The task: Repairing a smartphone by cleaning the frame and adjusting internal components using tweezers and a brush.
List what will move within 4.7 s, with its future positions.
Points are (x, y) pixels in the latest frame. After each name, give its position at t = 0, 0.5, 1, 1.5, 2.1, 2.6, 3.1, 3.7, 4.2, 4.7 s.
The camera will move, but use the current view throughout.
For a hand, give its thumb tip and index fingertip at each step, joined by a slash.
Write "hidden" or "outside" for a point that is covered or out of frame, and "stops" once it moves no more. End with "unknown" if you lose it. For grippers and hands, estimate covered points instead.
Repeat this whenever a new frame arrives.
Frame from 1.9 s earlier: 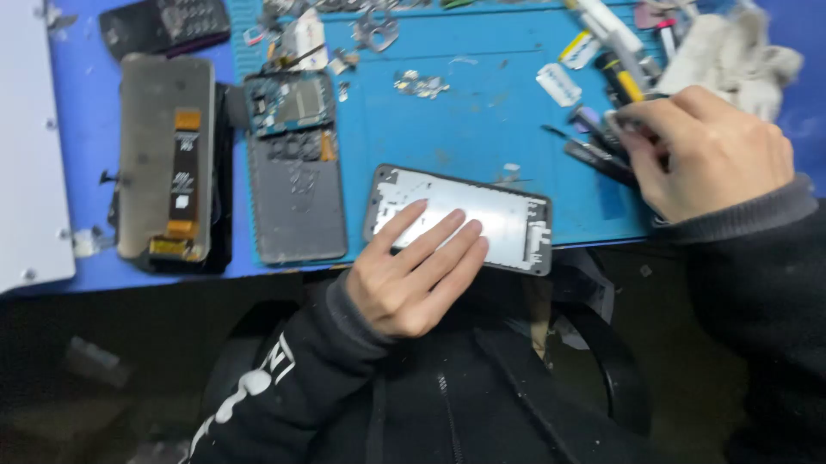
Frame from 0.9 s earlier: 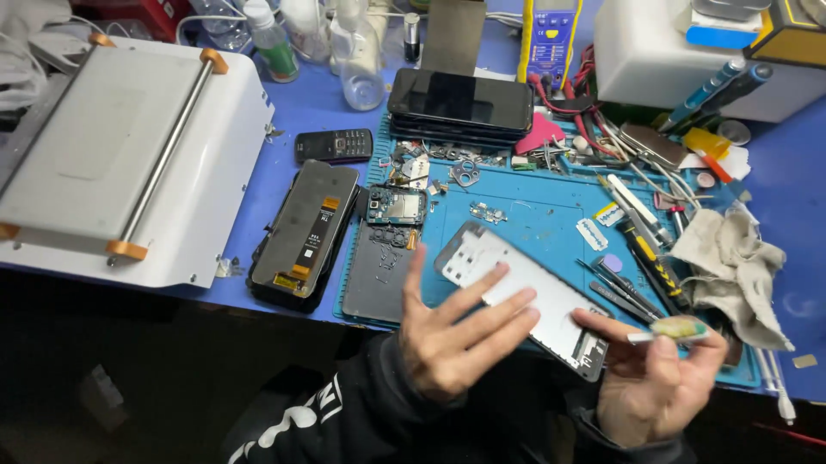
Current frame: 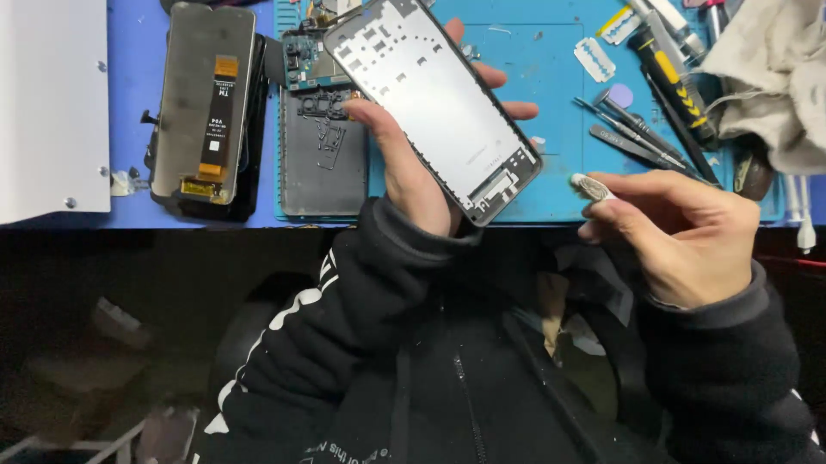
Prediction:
black phone frame with silver plate: (432, 110) (427, 122) (422, 126) (422, 122) (439, 110) (450, 121) (496, 160) (510, 175) (500, 183) (509, 185)
small white cut-off toothbrush: (598, 191) (519, 215) (504, 239) (489, 239) (484, 202) (604, 69) (521, 274) (520, 256) (538, 205) (541, 202)
left hand: (334, 112)/(454, 32) (361, 136)/(455, 66) (359, 140)/(454, 62) (355, 139)/(454, 69) (382, 124)/(487, 65) (376, 110)/(489, 66) (449, 86)/(551, 127) (481, 106)/(560, 145) (471, 109)/(555, 175) (484, 121)/(544, 190)
right hand: (607, 200)/(604, 181) (545, 203)/(537, 196) (570, 181)/(565, 178) (526, 209)/(516, 201) (516, 190)/(506, 180) (623, 79)/(621, 72) (553, 252)/(541, 242) (566, 205)/(551, 186) (586, 153)/(568, 141) (588, 167)/(573, 153)

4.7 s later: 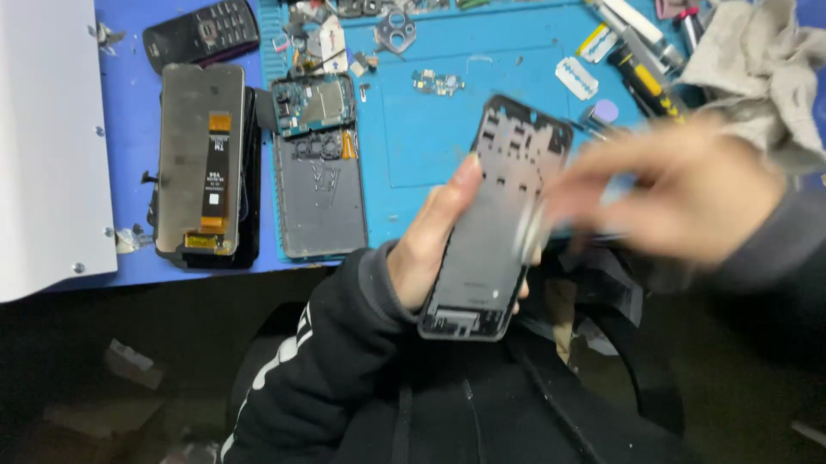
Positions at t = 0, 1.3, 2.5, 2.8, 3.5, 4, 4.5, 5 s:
black phone frame with silver plate: (496, 219) (380, 168) (512, 224) (495, 240) (504, 250) (491, 263) stops
small white cut-off toothbrush: (529, 232) (524, 193) (509, 139) (471, 222) (505, 140) (468, 243) (458, 261) (465, 255)
left hand: (465, 164)/(531, 219) (303, 212)/(405, 116) (469, 152)/(573, 214) (454, 149)/(568, 203) (465, 163)/(566, 226) (454, 174)/(526, 224) (442, 175)/(523, 194) (444, 174)/(514, 215)
right hand: (572, 195)/(555, 181) (530, 233)/(517, 225) (532, 173)/(511, 156) (495, 197)/(480, 182) (532, 164)/(510, 148) (514, 185)/(493, 164) (497, 194)/(475, 180) (505, 190)/(481, 176)

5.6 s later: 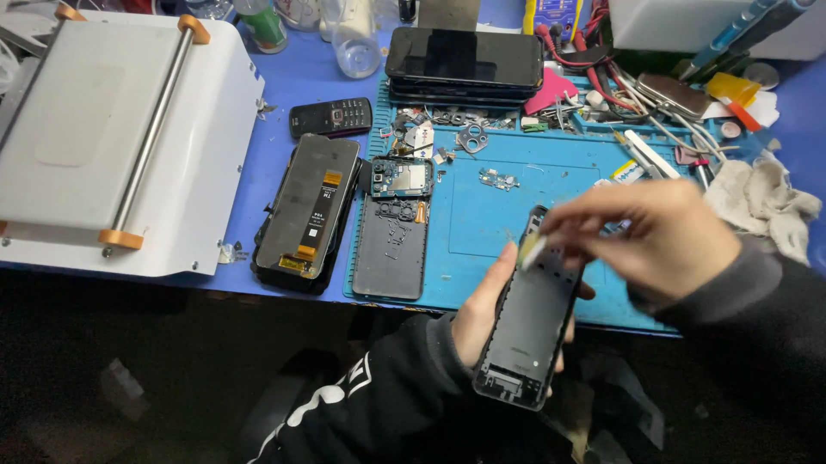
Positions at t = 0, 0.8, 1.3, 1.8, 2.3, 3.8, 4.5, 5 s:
black phone frame with silver plate: (532, 309) (538, 300) (523, 261) (448, 240) (452, 243) (480, 268) (527, 316) (530, 330)
small white cut-off toothbrush: (532, 249) (531, 272) (508, 349) (529, 314) (523, 330) (554, 217) (522, 342) (535, 357)
left hand: (509, 244)/(566, 299) (518, 240)/(568, 306) (469, 225)/(548, 233) (393, 257)/(486, 231) (386, 260)/(472, 209) (418, 280)/(497, 228) (463, 288)/(552, 280) (463, 278)/(553, 290)
right hand: (556, 252)/(536, 236) (555, 271)/(534, 261) (534, 331)/(518, 322) (551, 303)/(543, 296) (549, 305)/(542, 297) (569, 229)/(563, 224) (566, 286)/(552, 270) (586, 309)/(567, 288)

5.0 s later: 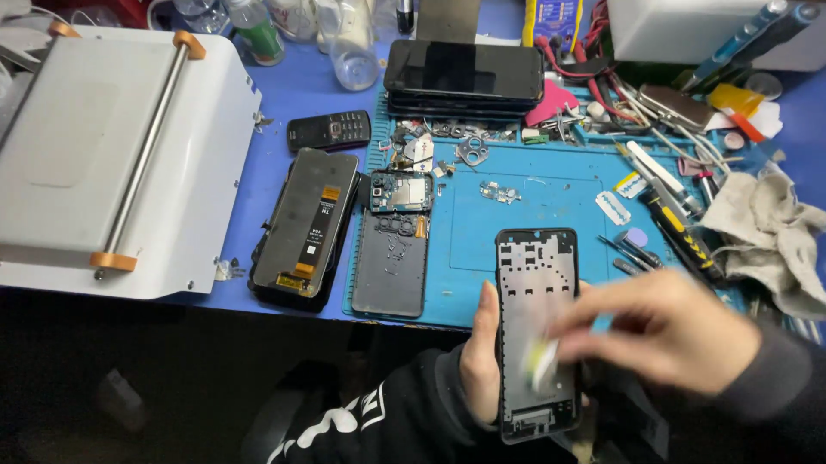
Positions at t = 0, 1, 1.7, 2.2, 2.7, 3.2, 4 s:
black phone frame with silver plate: (538, 333) (518, 377) (522, 385) (526, 386) stops
small white cut-off toothbrush: (543, 362) (557, 384) (531, 361) (588, 289) (559, 317) (549, 316) (492, 305)
left hand: (468, 278)/(561, 290) (477, 322)/(557, 367) (483, 330)/(564, 384) (481, 335)/(563, 383) (483, 337)/(564, 393) stops
right hand: (598, 312)/(578, 290) (576, 338)/(566, 323) (552, 337)/(547, 327) (606, 300)/(609, 291) (588, 329)/(572, 311) (571, 321)/(555, 305) (539, 312)/(520, 297)

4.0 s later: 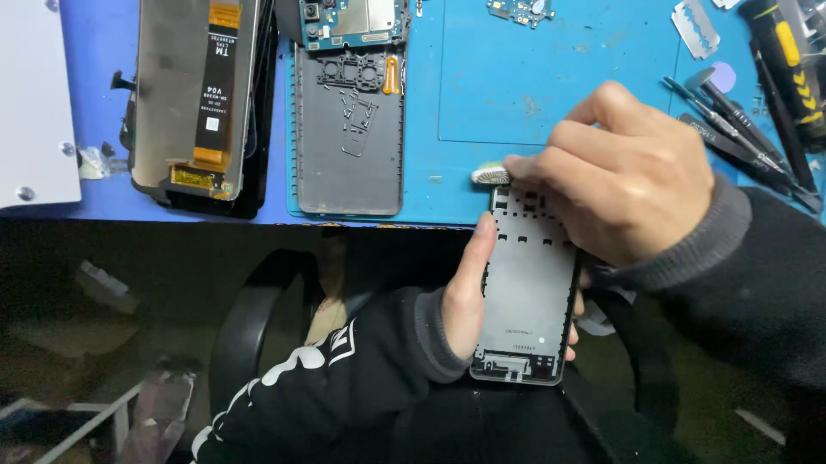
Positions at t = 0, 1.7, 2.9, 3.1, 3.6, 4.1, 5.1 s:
black phone frame with silver plate: (528, 281) (527, 272) (520, 272) (518, 250) (520, 257) stops
small white cut-off toothbrush: (494, 174) (617, 195) (492, 173) (542, 162) (536, 163) (546, 151) (552, 165)
left hand: (477, 215)/(574, 281) (475, 224)/(567, 283) (469, 210)/(562, 226) (463, 194)/(554, 188) (464, 201)/(546, 207) (473, 191)/(568, 240) (473, 200)/(570, 242)
right hand: (562, 182)/(539, 163) (647, 205)/(647, 192) (586, 185)/(548, 156) (600, 175)/(568, 149) (599, 180)/(573, 155) (601, 166)/(579, 143) (576, 169)/(556, 148)

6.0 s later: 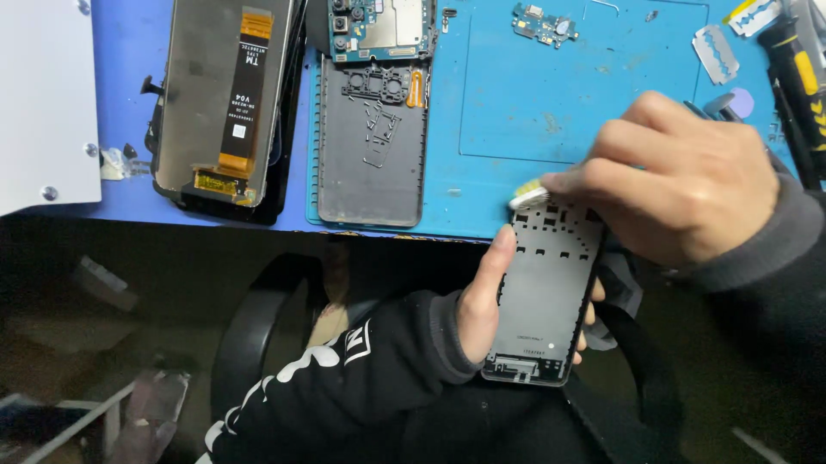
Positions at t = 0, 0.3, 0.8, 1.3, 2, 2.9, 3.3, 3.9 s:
small white cut-off toothbrush: (532, 195) (542, 195) (653, 203) (678, 204) (585, 179) (668, 260) (674, 158) (674, 158)
left hand: (500, 226)/(587, 291) (500, 225)/(588, 286) (495, 225)/(591, 272) (495, 223)/(589, 283) (487, 232)/(593, 274) (489, 231)/(601, 272) (494, 204)/(625, 268) (499, 209)/(609, 277)
right hand: (583, 197)/(550, 183) (585, 200)/(555, 182) (678, 216)/(679, 203) (698, 227)/(698, 211) (621, 213)/(628, 200) (688, 282)/(699, 266) (789, 185)/(795, 157) (802, 160)/(807, 146)

